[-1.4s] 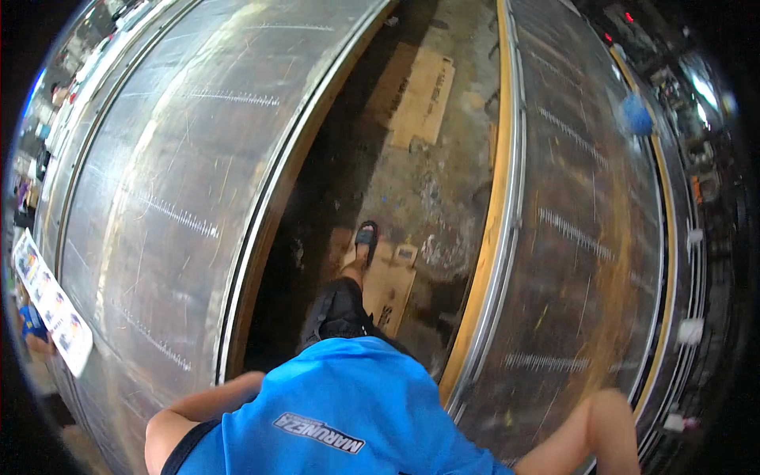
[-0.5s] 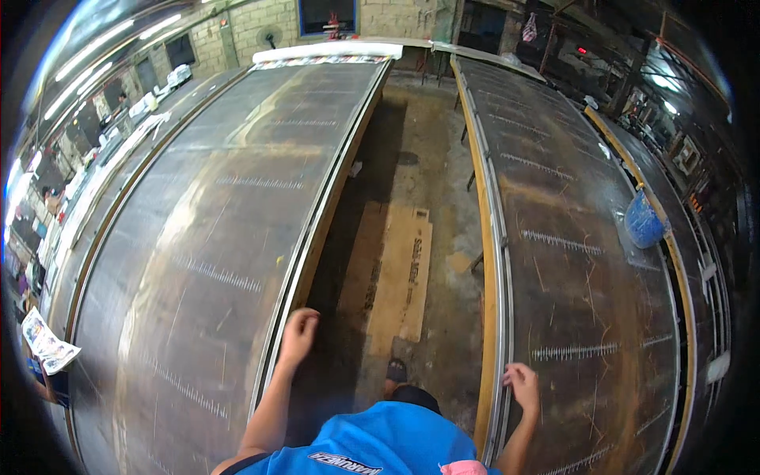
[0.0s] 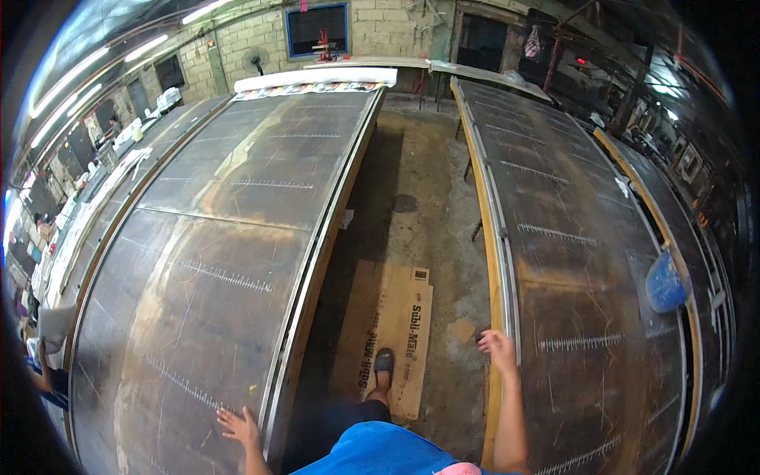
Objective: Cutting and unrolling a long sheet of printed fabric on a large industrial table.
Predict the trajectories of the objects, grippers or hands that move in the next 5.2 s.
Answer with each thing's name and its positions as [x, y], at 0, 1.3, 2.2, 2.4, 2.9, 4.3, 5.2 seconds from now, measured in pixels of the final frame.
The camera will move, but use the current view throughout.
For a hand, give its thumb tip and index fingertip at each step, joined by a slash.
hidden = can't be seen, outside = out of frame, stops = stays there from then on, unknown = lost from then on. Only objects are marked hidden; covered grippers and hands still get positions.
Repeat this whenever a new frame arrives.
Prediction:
roll of printed white fabric: [315, 78] [315, 78] [315, 78] [315, 78] [315, 78] [328, 91] [328, 85]
black-handled scissors: hidden [358, 87] [358, 87] [358, 87] [355, 91] [362, 71] [376, 71]
left hand: [245, 410]/[221, 411] [308, 181]/[292, 184] [338, 137]/[326, 142] [360, 120]/[349, 124] [362, 117]/[352, 115] [391, 89]/[391, 93] [397, 73]/[391, 68]
right hand: [489, 335]/[483, 336] [460, 204]/[458, 206] [389, 87]/[388, 88] [368, 87]/[366, 84] [359, 93]/[356, 90] [365, 71]/[359, 70] [374, 72]/[369, 69]

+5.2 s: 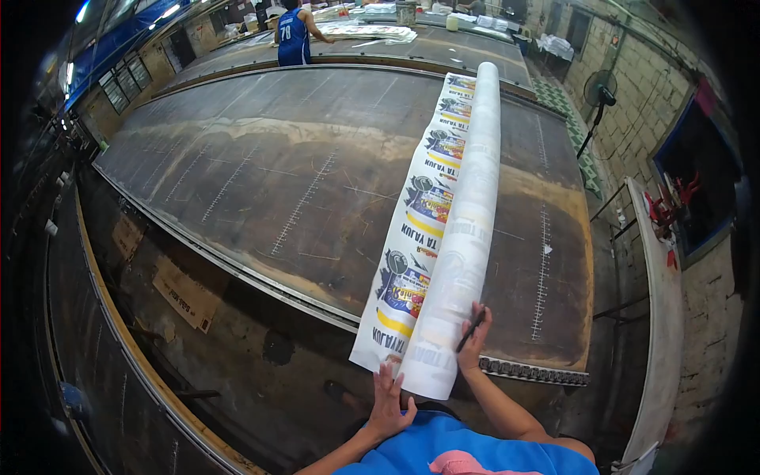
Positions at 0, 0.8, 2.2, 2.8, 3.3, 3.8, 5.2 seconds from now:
roll of printed white fabric: [473, 208] [410, 188] [259, 180] [225, 160] [200, 156] [178, 152] [157, 150]
black-handled scissors: [470, 330] [368, 311] [201, 246] [154, 214] [150, 204] [146, 185] [135, 171]
left hand: [410, 398]/[392, 373] [332, 343]/[318, 330] [206, 274]/[201, 271] [186, 259]/[184, 259] [157, 237]/[163, 237] [149, 215]/[145, 206] [123, 258]/[126, 261]
right hand: [467, 322]/[485, 306] [367, 324]/[370, 299] [210, 254]/[201, 236] [159, 221]/[158, 212] [156, 209]/[155, 198] [148, 192]/[148, 182] [132, 168]/[137, 169]

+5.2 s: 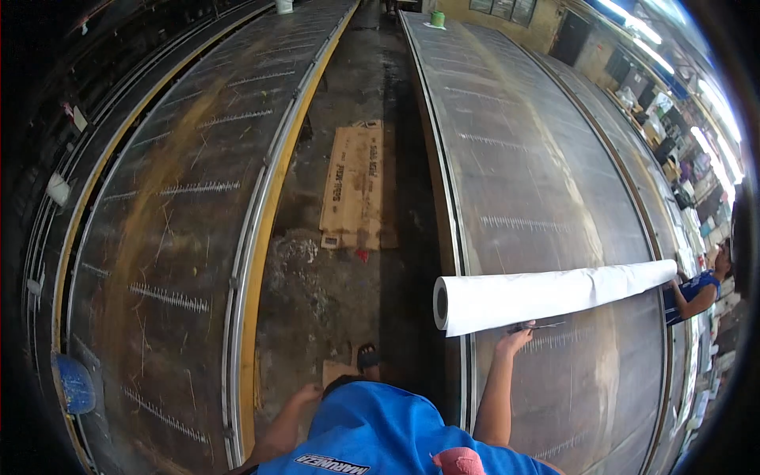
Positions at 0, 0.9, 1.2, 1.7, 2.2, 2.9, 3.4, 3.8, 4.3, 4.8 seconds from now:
roll of printed white fabric: [564, 293] [510, 128] [489, 97] [476, 68] [465, 53] [441, 25] [446, 25] [441, 19] [438, 19] [432, 13]
black-handled scissors: [526, 327] [484, 147] [470, 113] [456, 82] [447, 64] [430, 45] [427, 40] [421, 28] [417, 31] [407, 18]
left hand: [326, 391]/[324, 387] [319, 223]/[322, 226] [323, 168]/[325, 170] [341, 99]/[342, 101] [353, 73]/[354, 76] [396, 26]/[400, 25] [400, 26]/[406, 25] [400, 21]/[404, 21] [399, 21]/[404, 21] [406, 7]/[410, 8]
right hand: [533, 318]/[529, 317] [484, 135]/[488, 148] [468, 104]/[470, 117] [453, 72]/[460, 88] [446, 56]/[451, 69] [428, 39]/[433, 49] [426, 36]/[429, 43] [418, 26]/[423, 29] [416, 29]/[418, 33] [406, 17]/[410, 19]

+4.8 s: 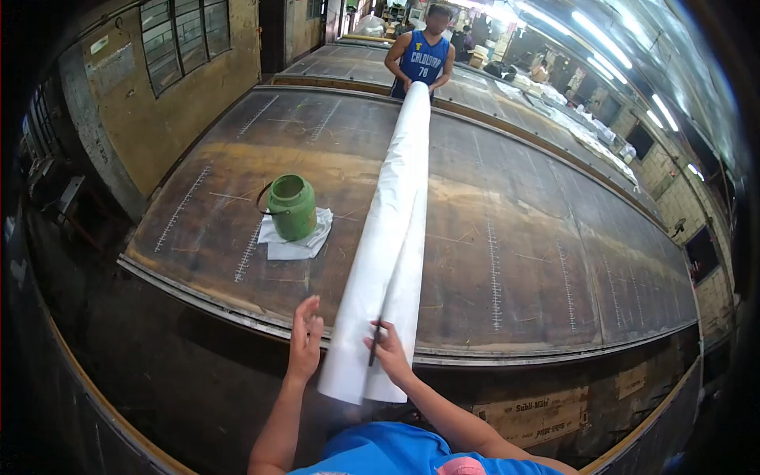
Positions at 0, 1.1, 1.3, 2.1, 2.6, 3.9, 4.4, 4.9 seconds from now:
roll of printed white fabric: [392, 232] [417, 224] [418, 222] [484, 236] [543, 257] [623, 291] [637, 288] [637, 295]
black-handled scissors: [376, 337] [547, 448] [556, 462] [614, 409] [616, 413] [659, 365] [667, 351] [661, 366]
left hand: [321, 321]/[314, 300] [371, 286]/[369, 293] [368, 294]/[366, 300] [454, 311]/[432, 320] [527, 334]/[507, 347] [622, 372]/[606, 377] [634, 364]/[619, 369] [632, 367]/[625, 366]
right hand: [366, 341]/[374, 324] [552, 445]/[553, 443] [557, 460]/[556, 459] [612, 409]/[616, 405] [614, 413]/[616, 410] [658, 365]/[658, 363] [666, 355]/[666, 349] [660, 370]/[660, 364]

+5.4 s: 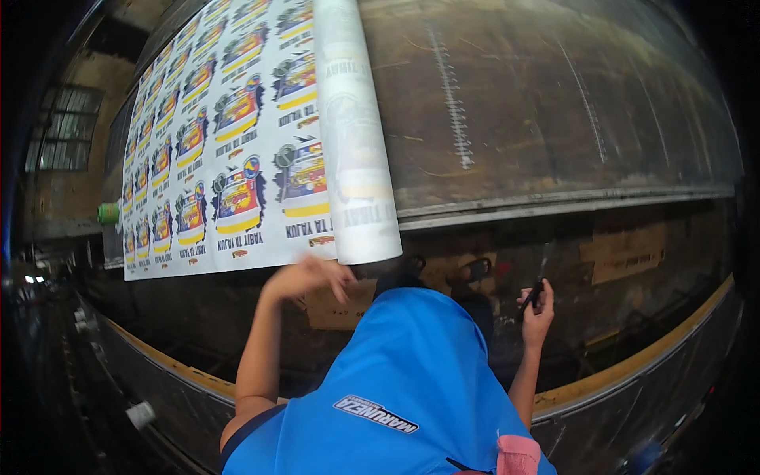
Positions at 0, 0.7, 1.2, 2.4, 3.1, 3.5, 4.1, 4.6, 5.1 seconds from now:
roll of printed white fabric: [353, 119] [500, 71] [594, 84] [702, 123] [720, 132] hidden hidden hidden hidden
black-handled scissors: [536, 291] [629, 400] [642, 406] [713, 327] [717, 323] hidden hidden hidden hidden
left hand: [339, 272]/[348, 276] [486, 111]/[475, 123] [595, 107]/[578, 116] [705, 143]/[695, 143] [723, 151]/[713, 150] [727, 149]/[719, 147] unknown
right hand: [529, 297]/[543, 278] [622, 398]/[630, 399] [643, 398]/[643, 406] [714, 325]/[715, 329] [716, 320]/[717, 326] unknown

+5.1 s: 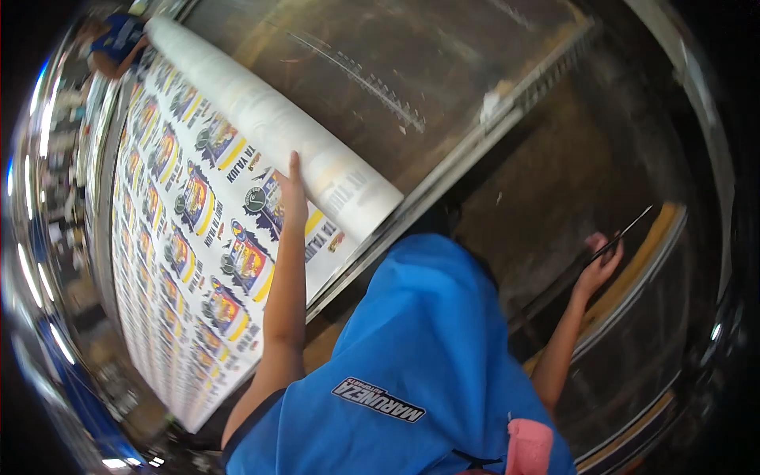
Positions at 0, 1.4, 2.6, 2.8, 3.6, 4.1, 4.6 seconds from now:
roll of printed white fabric: [273, 122] [255, 79] [313, 18] outside outside outside outside
black-handled scissors: [615, 241] [528, 42] [432, 16] [419, 33] [399, 16] [293, 138] [202, 287]
left hand: [298, 158]/[286, 159] [362, 235]/[372, 205] [532, 174]/[514, 143] [525, 191]/[521, 168] [381, 355]/[374, 342] [337, 408]/[335, 404] [303, 409]/[306, 402]
right hand: [603, 245]/[615, 236] [527, 56]/[524, 39] [445, 32]/[427, 9] [436, 53]/[413, 29] [404, 23]/outside [298, 151]/[297, 131] [209, 290]/[199, 281]

